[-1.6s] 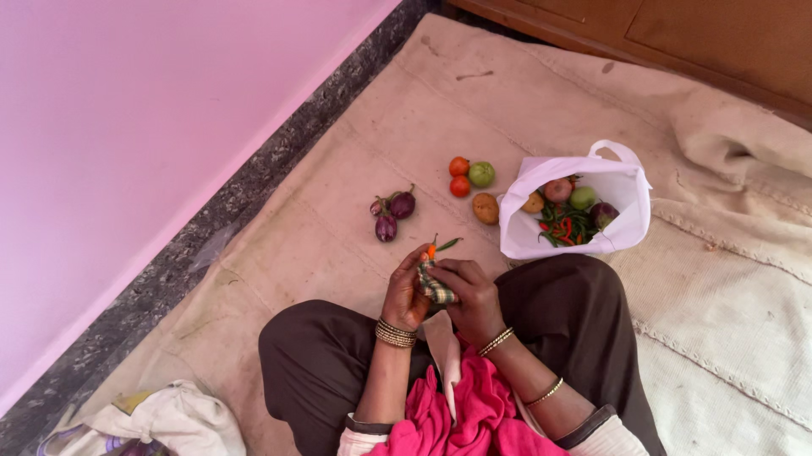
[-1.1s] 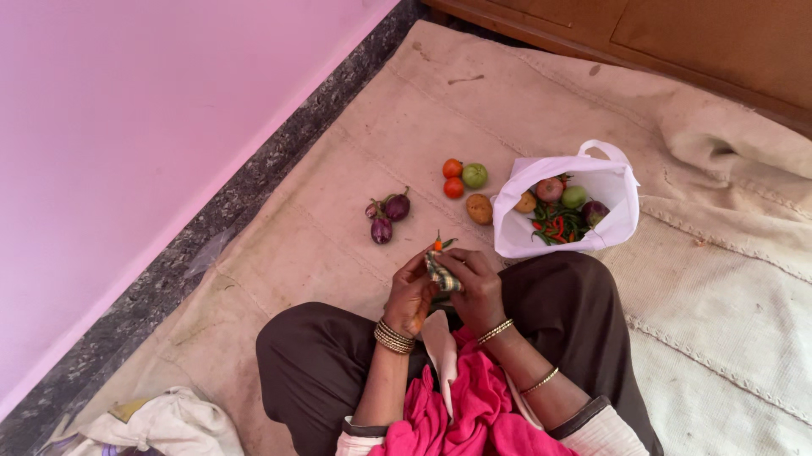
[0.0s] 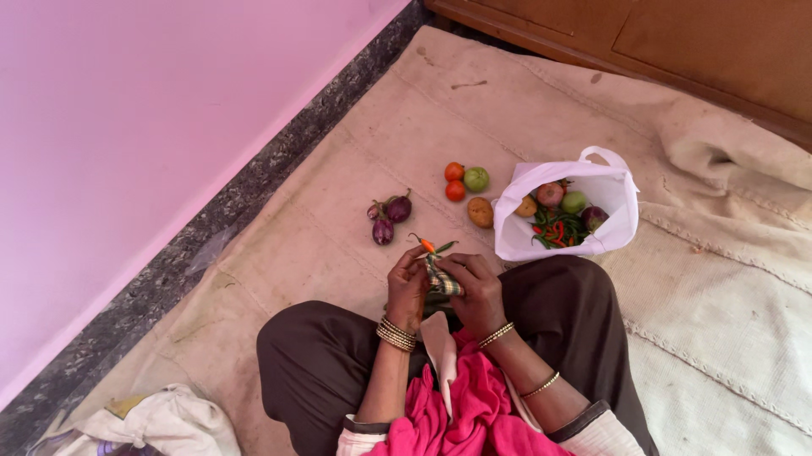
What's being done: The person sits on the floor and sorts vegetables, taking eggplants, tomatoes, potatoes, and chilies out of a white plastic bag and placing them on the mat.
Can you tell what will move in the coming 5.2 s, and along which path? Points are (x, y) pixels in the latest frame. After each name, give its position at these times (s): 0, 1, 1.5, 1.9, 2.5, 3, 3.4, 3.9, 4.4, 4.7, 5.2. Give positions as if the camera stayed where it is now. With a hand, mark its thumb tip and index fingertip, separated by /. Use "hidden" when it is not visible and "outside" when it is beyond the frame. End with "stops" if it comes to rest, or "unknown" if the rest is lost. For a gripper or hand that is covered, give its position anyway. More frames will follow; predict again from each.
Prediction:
checkered cloth: (443, 281) (449, 265) (440, 277) (449, 269) (437, 278) (443, 276) (445, 270) (433, 283) (457, 260) (442, 277) (445, 273)
orange-red chili: (426, 244) (440, 246) (445, 246) (448, 242) (438, 241) (445, 246) (448, 244) (439, 249) (444, 270) (439, 249) (435, 247)
left hand: (429, 263)/(429, 246) (437, 269)/(443, 260) (435, 261)/(438, 244) (441, 268)/(443, 252) (432, 266)/(434, 249) (435, 267)/(438, 256) (433, 266)/(438, 254) (433, 268)/(433, 252) (443, 273)/(446, 260) (436, 267)/(439, 256) (432, 268)/(433, 252)
right hand: (453, 283)/(440, 259) (460, 274)/(446, 249) (453, 281)/(437, 256) (462, 272)/(450, 246) (449, 286)/(435, 262) (454, 283)/(437, 257) (455, 278)/(439, 252) (445, 286)/(430, 262) (467, 266)/(455, 239) (452, 283)/(435, 261) (455, 285)/(437, 263)

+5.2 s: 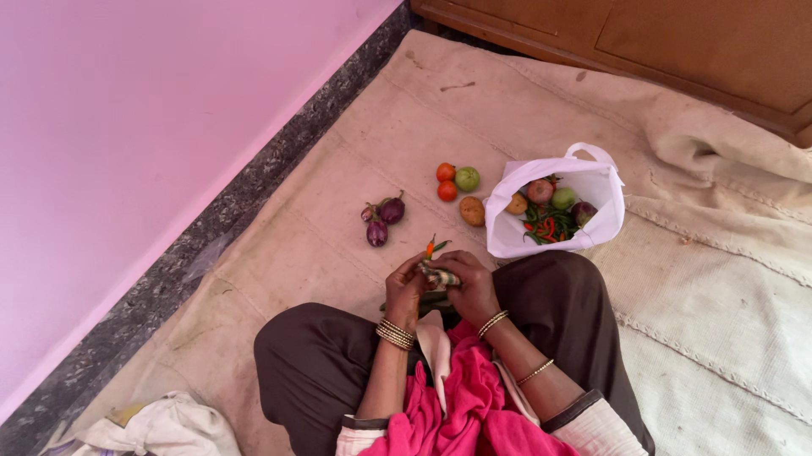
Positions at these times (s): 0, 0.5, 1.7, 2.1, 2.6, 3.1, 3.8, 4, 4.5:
checkered cloth: (439, 275) (440, 275) (441, 270) (443, 271) (447, 265) (469, 253) (452, 263) (435, 279) (437, 277)
orange-red chili: (429, 250) (432, 249) (429, 250) (434, 254) (441, 260) (448, 266) (438, 269) (431, 247) (429, 247)
left hand: (426, 270)/(427, 255) (434, 271)/(437, 260) (431, 273)/(435, 262) (433, 275)/(438, 267) (435, 276)/(438, 265) (438, 278)/(445, 265) (435, 274)/(435, 258) (428, 270)/(427, 253) (424, 267)/(425, 253)
right hand: (449, 286)/(430, 264) (447, 278)/(436, 257) (453, 278)/(435, 256) (453, 273)/(436, 252) (456, 274)/(441, 253) (464, 260)/(456, 241) (456, 273)/(442, 249) (446, 284)/(430, 264) (448, 285)/(427, 260)

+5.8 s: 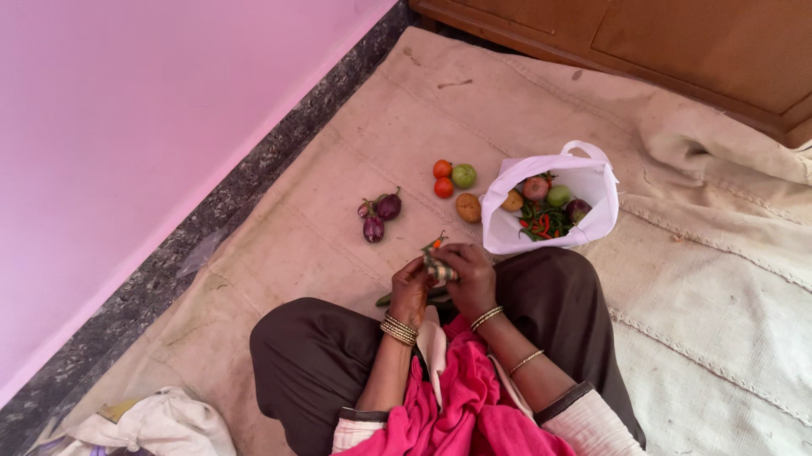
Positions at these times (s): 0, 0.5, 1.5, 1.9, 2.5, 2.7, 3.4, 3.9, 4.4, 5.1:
checkered cloth: (439, 269) (437, 275) (431, 279) (436, 269) (433, 277) (434, 279) (443, 265) (460, 246) (467, 238) (463, 234)
orange-red chili: (436, 244) (433, 246) (425, 254) (428, 249) (428, 248) (423, 248) (437, 271) (444, 260) (430, 234) (432, 241)
left hand: (434, 268)/(435, 255) (430, 266)/(433, 254) (421, 265)/(422, 256) (432, 270)/(435, 259) (427, 269)/(431, 261) (426, 270)/(426, 258) (430, 272)/(437, 263) (434, 277)/(440, 267) (426, 243)/(426, 235) (428, 239)/(424, 229)
right hand: (452, 269)/(437, 248) (450, 279)/(432, 257) (444, 284)/(426, 262) (445, 270)/(434, 251) (445, 281)/(428, 263) (444, 283)/(427, 265) (449, 269)/(435, 250) (452, 250)/(450, 236) (469, 240)/(468, 232) (467, 237)/(466, 226)

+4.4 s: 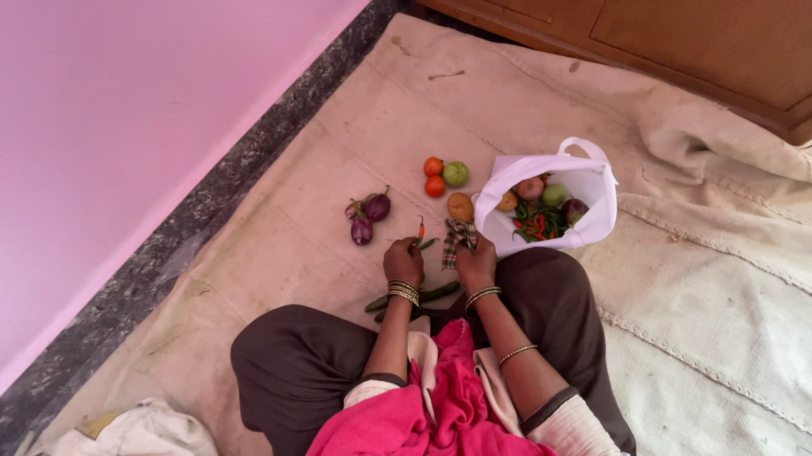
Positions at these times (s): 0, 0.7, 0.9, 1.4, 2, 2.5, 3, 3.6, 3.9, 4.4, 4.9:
checkered cloth: (457, 241) (453, 237) (477, 232) (487, 227) (531, 208) (523, 213) (537, 230) (442, 266) (427, 271) (417, 289) (413, 291)
left hand: (415, 245)/(415, 236) (417, 241)/(413, 231) (421, 242)/(423, 231) (433, 227)/(430, 220) (522, 225)/(518, 221) (526, 233)/(518, 230) (520, 225)/(514, 219) (405, 265)/(406, 254) (409, 267)/(409, 255) (401, 268)/(405, 257) (399, 268)/(405, 257)
right hand: (459, 243)/(458, 235) (457, 240)/(456, 228) (475, 233)/(472, 223) (481, 231)/(481, 214) (535, 210)/(545, 189) (527, 215)/(538, 193) (538, 228)/(548, 208) (443, 267)/(438, 246) (437, 281)/(417, 253) (428, 294)/(407, 273) (427, 293)/(406, 272)

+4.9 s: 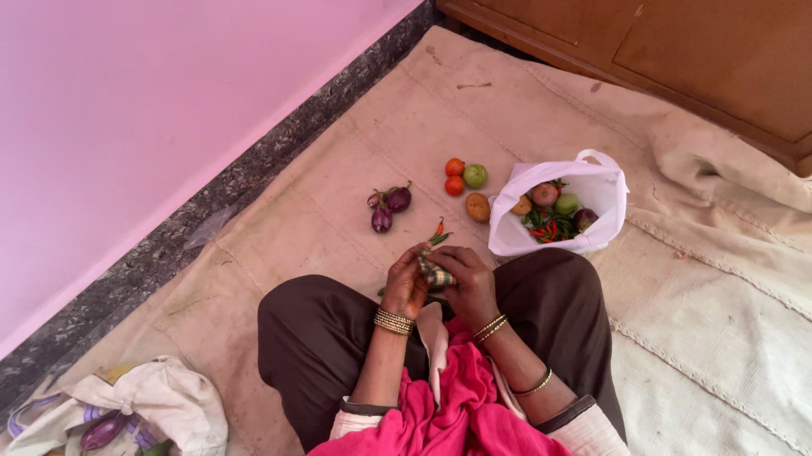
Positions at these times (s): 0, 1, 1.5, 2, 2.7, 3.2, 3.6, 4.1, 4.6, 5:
green chili: (426, 251) (426, 259) (425, 259) (430, 257) (437, 255) (438, 255) (438, 255) (440, 258) (442, 256) (449, 252)
left hand: (422, 255)/(428, 246) (424, 263)/(429, 251) (416, 258)/(422, 249) (431, 267)/(434, 252) (432, 270)/(435, 251) (442, 277)/(444, 258) (433, 272)/(435, 252) (441, 276)/(445, 260) (440, 273)/(446, 257) (440, 268)/(444, 255)
right hand: (449, 277)/(433, 254) (450, 285)/(434, 261) (449, 293)/(431, 265) (448, 287)/(437, 260) (452, 289)/(438, 264) (460, 277)/(450, 253) (450, 287)/(439, 264) (462, 281)/(452, 253) (456, 282)/(448, 259) (456, 281)/(446, 257)

